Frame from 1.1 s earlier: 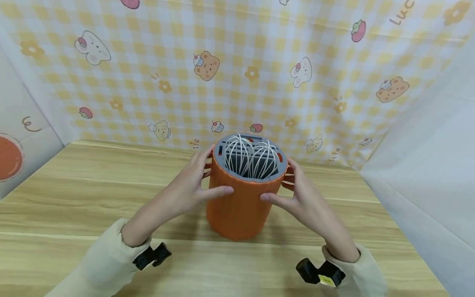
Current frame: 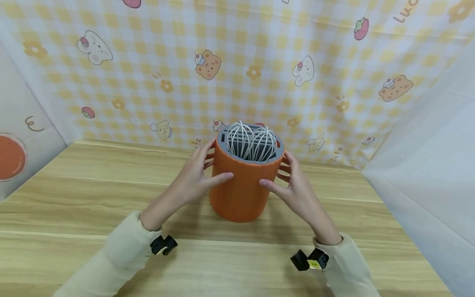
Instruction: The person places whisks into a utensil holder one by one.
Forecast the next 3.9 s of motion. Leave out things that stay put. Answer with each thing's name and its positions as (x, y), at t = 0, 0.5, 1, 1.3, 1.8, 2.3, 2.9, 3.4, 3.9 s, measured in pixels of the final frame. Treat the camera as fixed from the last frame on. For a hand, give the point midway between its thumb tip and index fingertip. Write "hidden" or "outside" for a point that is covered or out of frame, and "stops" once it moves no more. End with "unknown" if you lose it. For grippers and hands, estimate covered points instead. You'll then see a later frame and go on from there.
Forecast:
orange utensil holder with whisks: (243, 175) (244, 167) (244, 162) (244, 159) (245, 156) (244, 152) stops
left hand: (223, 155) (222, 147) (224, 142) (224, 140) (224, 139) (223, 142) stops
right hand: (269, 164) (266, 156) (265, 149) (265, 149) (264, 149) (263, 152) stops

